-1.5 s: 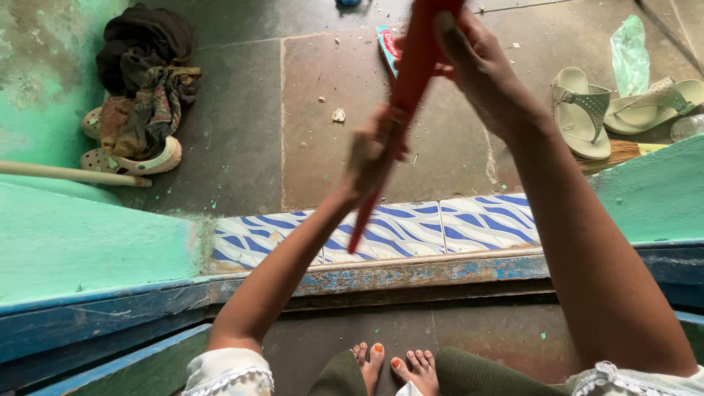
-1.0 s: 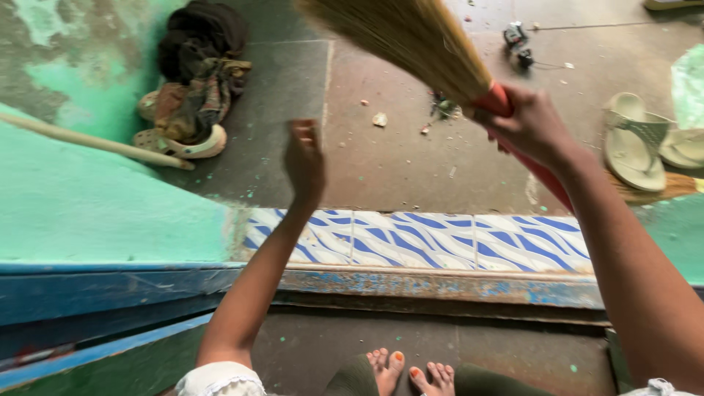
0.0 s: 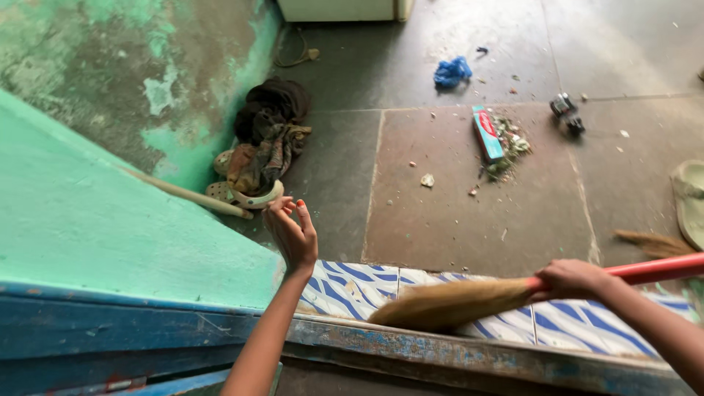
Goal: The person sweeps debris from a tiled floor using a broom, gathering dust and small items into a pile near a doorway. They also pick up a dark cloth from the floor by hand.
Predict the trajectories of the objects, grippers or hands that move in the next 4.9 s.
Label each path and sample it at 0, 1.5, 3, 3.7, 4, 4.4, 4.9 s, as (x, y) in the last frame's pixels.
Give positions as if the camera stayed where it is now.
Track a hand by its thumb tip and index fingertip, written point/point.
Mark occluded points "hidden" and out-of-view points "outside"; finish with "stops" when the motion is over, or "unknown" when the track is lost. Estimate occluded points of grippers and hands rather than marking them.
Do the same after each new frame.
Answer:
red-handled grass broom: (550, 283) (568, 230) (448, 235) (423, 276) (410, 230) (438, 272) (485, 231)
small white scrap: (427, 180) (427, 180) (427, 180) (427, 180) (427, 180) (427, 180) (450, 146)
left hand: (302, 204)/(291, 201) (345, 228)/(331, 215) (292, 253)/(285, 242) (298, 257)/(294, 239) (297, 260)/(293, 241) (302, 260)/(299, 242) (314, 260)/(311, 239)
right hand: (533, 298)/(542, 287) (556, 235)/(579, 234) (439, 235)/(454, 238) (443, 287)/(448, 273) (410, 240)/(424, 235) (454, 280)/(462, 268) (516, 254)/(536, 254)

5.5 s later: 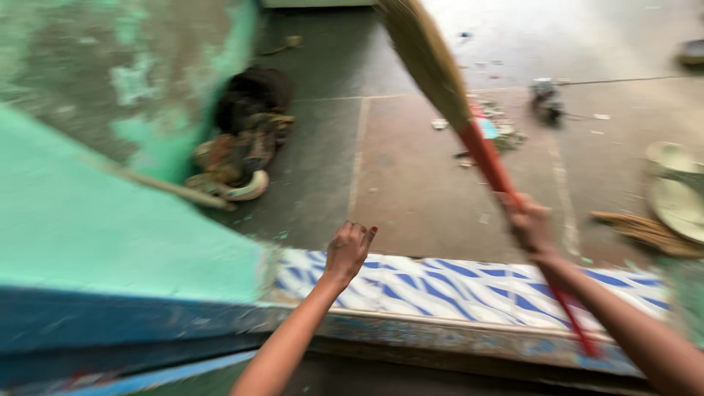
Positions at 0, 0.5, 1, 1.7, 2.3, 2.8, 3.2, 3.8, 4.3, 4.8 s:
red-handled grass broom: (484, 160) (417, 114) (386, 210) (334, 155) (389, 212) (379, 136) (410, 243) (432, 210) (440, 182) (468, 234)
Colgate toothpaste box: (484, 123) (484, 123) (484, 123) (461, 83) hidden hidden hidden hidden hidden hidden
small black bottle: (547, 100) (547, 100) (547, 100) (547, 100) (547, 100) (547, 100) (547, 100) (547, 100) (541, 78) hidden
pile of leaves and scraps: (504, 132) (504, 132) (504, 132) (493, 105) (502, 90) (429, 50) (421, 43) stops
left hand: (375, 230)/(365, 234) (404, 219)/(394, 203) (333, 192)/(335, 181) (294, 176)/(293, 162) (347, 201)/(342, 185) (356, 162)/(341, 165) (375, 239)/(359, 223) (393, 220)/(369, 211) (426, 202)/(403, 207) (439, 248)/(417, 238)
right hand: (502, 192)/(506, 197) (454, 174)/(451, 180) (511, 124)/(527, 111) (516, 137)/(508, 129) (564, 114)/(563, 102) (575, 110)/(579, 102) (613, 105)/(616, 99) (627, 109)/(630, 101) (656, 106)/(659, 93) (664, 119)/(666, 105)

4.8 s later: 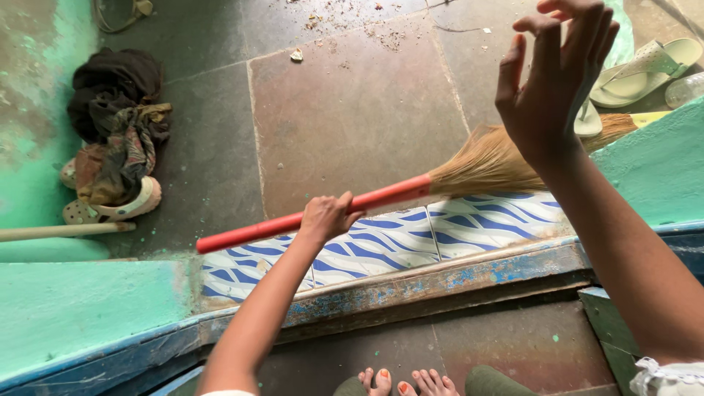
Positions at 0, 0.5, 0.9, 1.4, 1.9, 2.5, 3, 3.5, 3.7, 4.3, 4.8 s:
red-handled grass broom: (391, 195) (345, 138) (336, 211) (295, 168) (174, 154) outside (397, 90) (415, 123) (417, 71) (333, 51) (300, 112)
green-handled stick broom: (614, 125) (617, 83) (565, 92) stops
pale green flip-flop: (646, 73) (642, 49) (603, 56) (603, 56) (603, 56) (603, 56) (603, 56) (603, 56) hidden hidden hidden
light green plastic bag: (620, 35) (641, 16) (638, 13) (638, 13) (638, 13) (638, 13) hidden hidden hidden hidden hidden
left hand: (366, 215)/(342, 210) (335, 164)/(308, 172) (288, 240)/(259, 234) (254, 205)/(214, 207) (189, 163)/(145, 178) (390, 78)/(413, 88) (276, 226)/(243, 195) (267, 198)/(259, 193) (277, 200)/(265, 185) (276, 210)/(261, 195) (206, 223)/(197, 216)
right hand: (529, 48)/(525, 33) (530, 44)/(529, 24) (539, 34)/outside (528, 45)/(538, 19) (488, 54)/(484, 44) (391, 13)/(398, 0) (406, 122)/(423, 110) (428, 135)/(432, 124) (430, 91)/(445, 81) (350, 69)/(366, 59) (323, 123)/(328, 113)

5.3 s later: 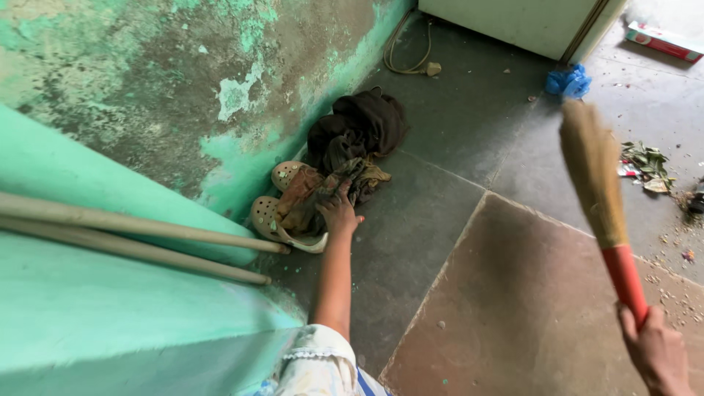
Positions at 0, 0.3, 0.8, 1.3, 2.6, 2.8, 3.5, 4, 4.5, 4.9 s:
red-handled grass broom: (625, 280) (549, 285) (535, 299) (532, 301) (582, 323) stops
dark cloth: (359, 126) (359, 126) (359, 126) (406, 136) (690, 195) outside outside outside outside (582, 96)
patterned brown rag: (330, 194) (349, 196) (345, 205) (389, 101) (470, 178) (518, 207) (607, 235) outside (640, 275) (588, 234)
left hand: (362, 219)/(341, 196) (370, 209)/(369, 206) (372, 184)/(358, 159) (365, 86)/(355, 83) (508, 146)/(495, 142) (540, 183)/(526, 170) (554, 107)/(510, 84) (688, 78)/(625, 26) (669, 177)/(665, 140) (546, 110)/(514, 90)
right hand: (617, 307)/(645, 324) (547, 310)/(565, 309) (533, 321)/(551, 318) (528, 318)/(548, 319) outside outside outside (653, 192)/(650, 172) outside outside

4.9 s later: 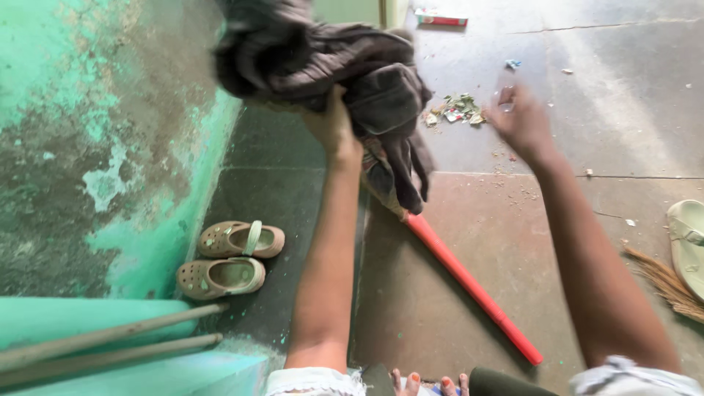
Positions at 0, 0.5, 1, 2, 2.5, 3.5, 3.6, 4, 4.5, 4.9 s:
red-handled grass broom: (438, 247) (438, 247) (404, 243) (394, 308) (436, 229) (408, 215) (351, 227) (348, 210) (355, 188) (350, 254)
dark cloth: (336, 72) (173, 135) (100, 252) (179, 258) stops
patterned brown rag: (383, 181) (246, 190) (190, 286) (220, 268) stops
left hand: (340, 86)/(313, 79) (115, 126)/(121, 121) (89, 247)/(45, 264) (222, 191)/(208, 189) (318, 175)/(300, 162) (294, 207)/(274, 188) (292, 199)/(261, 180) (325, 197)/(312, 180) (368, 185)/(355, 157) (347, 193)/(336, 170)
right hand: (486, 108)/(499, 83) (466, 275)/(468, 257) (451, 283)/(457, 257) (450, 317)/(447, 299) (486, 252)/(500, 251) (459, 241)/(467, 230) (415, 246)/(418, 228) (398, 231)/(408, 220) (397, 226)/(403, 213) (413, 296)/(409, 288)

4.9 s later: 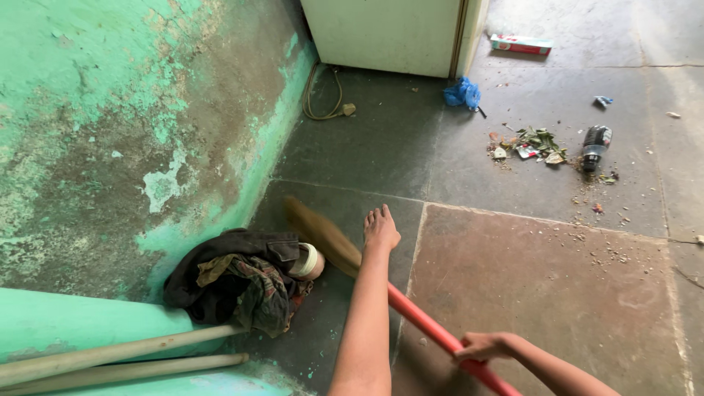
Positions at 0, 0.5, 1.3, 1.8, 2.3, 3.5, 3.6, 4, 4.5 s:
red-handled grass broom: (416, 316) (384, 221) (411, 179) (402, 185) (446, 180) (506, 265) (541, 245) (597, 197) (533, 300)
crumpled blue plastic bag: (462, 93) (462, 93) (462, 93) (462, 93) (505, 93) (660, 79) stops
small black bottle: (594, 147) (594, 147) (594, 147) (594, 147) (594, 147) (594, 147) (594, 147) (620, 156) (612, 162)
pile of leaves and scraps: (535, 145) (535, 145) (535, 145) (535, 145) (535, 145) (535, 145) (535, 145) (603, 123) (601, 135)
power cord with plug: (326, 99) (326, 99) (348, 89) (346, 95) stops
left hand: (390, 228)/(382, 202) (401, 226)/(391, 197) (421, 218)/(414, 197) (420, 220)/(412, 204) (428, 221)/(419, 195) (418, 224)/(411, 197) (415, 225)/(409, 200) (422, 228)/(408, 204) (433, 204)/(423, 189)
right hand: (452, 355)/(447, 343) (406, 258)/(417, 273) (415, 223)/(413, 229) (421, 224)/(419, 232) (454, 217)/(457, 231) (552, 319)/(573, 315) (577, 297)/(601, 302) (606, 246)/(609, 271) (594, 357)/(625, 363)

